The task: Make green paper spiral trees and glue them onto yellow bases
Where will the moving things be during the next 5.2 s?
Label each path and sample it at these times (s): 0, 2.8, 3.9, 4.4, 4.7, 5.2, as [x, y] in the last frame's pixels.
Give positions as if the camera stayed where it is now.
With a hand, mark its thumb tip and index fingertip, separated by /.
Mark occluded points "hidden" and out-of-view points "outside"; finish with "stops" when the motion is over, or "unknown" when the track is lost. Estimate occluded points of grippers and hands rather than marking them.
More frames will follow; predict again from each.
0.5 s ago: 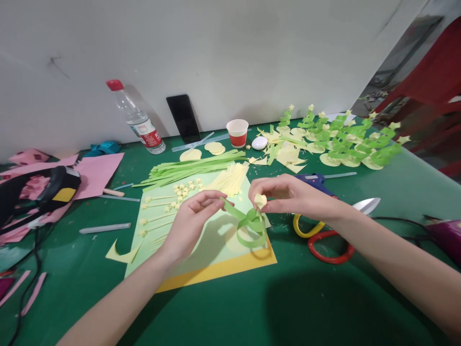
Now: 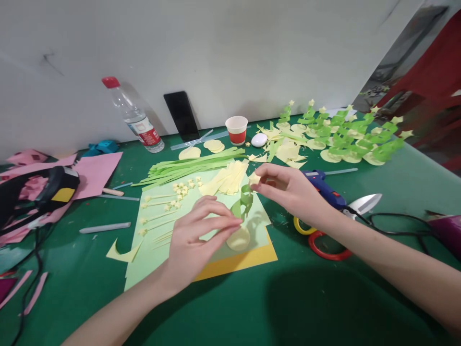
green paper spiral tree with yellow star: [245, 201] [238, 232] [240, 236] [230, 234] [224, 227] [233, 226]
blue hot glue gun: [322, 186] [322, 186] [322, 186] [322, 186] [322, 186] [310, 183]
left hand: [234, 222]/[247, 231] [236, 229]/[235, 234] [239, 237]/[238, 241] [229, 232]/[226, 239] [223, 225]/[223, 231] [233, 222]/[233, 228]

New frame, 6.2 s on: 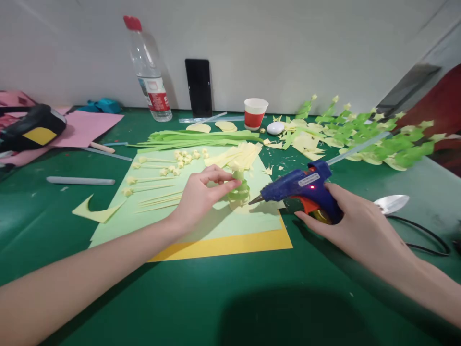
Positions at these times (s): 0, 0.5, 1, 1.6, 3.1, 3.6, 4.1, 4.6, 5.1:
green paper spiral tree with yellow star: [238, 186] [237, 186] [237, 186] [237, 186] [238, 186] [243, 185] [249, 190] stops
blue hot glue gun: [306, 186] [296, 191] [298, 191] [293, 183] [355, 147] [385, 147] [373, 154] [370, 156] [368, 157]
left hand: [239, 181]/[239, 188] [238, 182]/[238, 187] [237, 182]/[238, 187] [238, 182]/[237, 189] [237, 183]/[237, 188] [241, 182]/[244, 186] [246, 189]/[249, 194] stops
right hand: [297, 206]/[317, 204] [296, 205]/[317, 214] [303, 205]/[326, 219] [309, 204]/[304, 181] [334, 171]/[368, 185] [387, 168]/[370, 181] [357, 171]/[363, 180] [356, 173]/[364, 182] [351, 171]/[360, 185]

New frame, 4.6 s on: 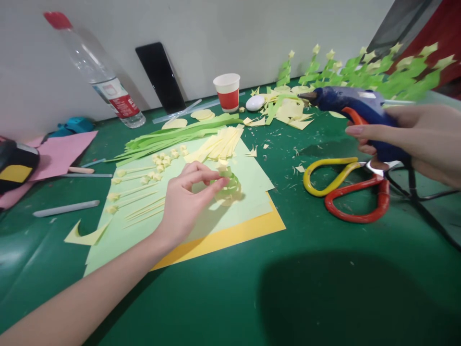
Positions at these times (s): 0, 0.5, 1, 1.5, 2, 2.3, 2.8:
blue hot glue gun: [357, 109] [354, 111] [343, 129] [411, 91] [324, 176] [329, 178] [329, 178]
left hand: [226, 181]/[228, 184] [225, 182]/[230, 184] [225, 182]/[228, 186] [223, 179]/[225, 191] [226, 176]/[222, 192] [226, 176]/[222, 192] [227, 179]/[219, 195]
right hand: [345, 132]/[354, 141] [338, 132]/[350, 145] [322, 157]/[349, 155] [388, 127]/[392, 125] [369, 176]/[334, 166] [349, 122]/[343, 134] [305, 133]/[309, 142]

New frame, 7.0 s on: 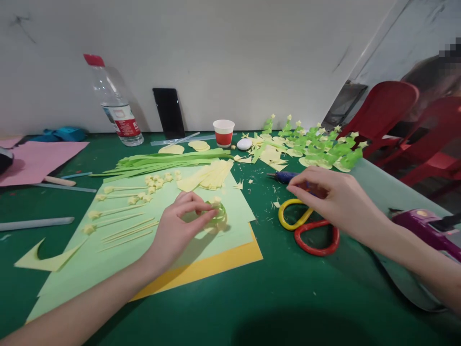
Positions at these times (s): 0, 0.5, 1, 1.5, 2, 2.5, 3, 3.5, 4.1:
left hand: [218, 209]/[217, 218] [217, 210]/[219, 212] [213, 212]/[213, 211] [199, 231]/[210, 234] [199, 231]/[211, 234] [197, 230]/[208, 233] [190, 216]/[193, 220] [215, 212]/[215, 214] [215, 211]/[214, 218]
right hand: [289, 188]/[290, 194] [220, 203]/[217, 203] [217, 205]/[218, 209] [218, 204]/[221, 208] [216, 206]/[218, 211] stops

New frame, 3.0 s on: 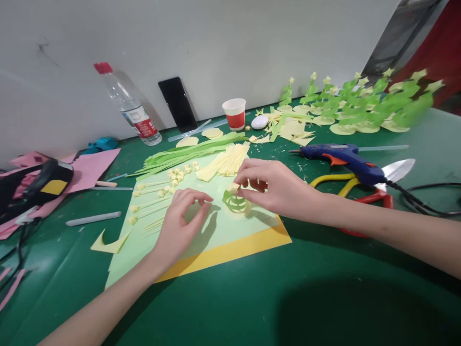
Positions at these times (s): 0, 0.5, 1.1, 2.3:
left hand: [210, 203]/[214, 206] [234, 196]/[234, 199] [234, 196]/[234, 203] [233, 197]/[229, 207]

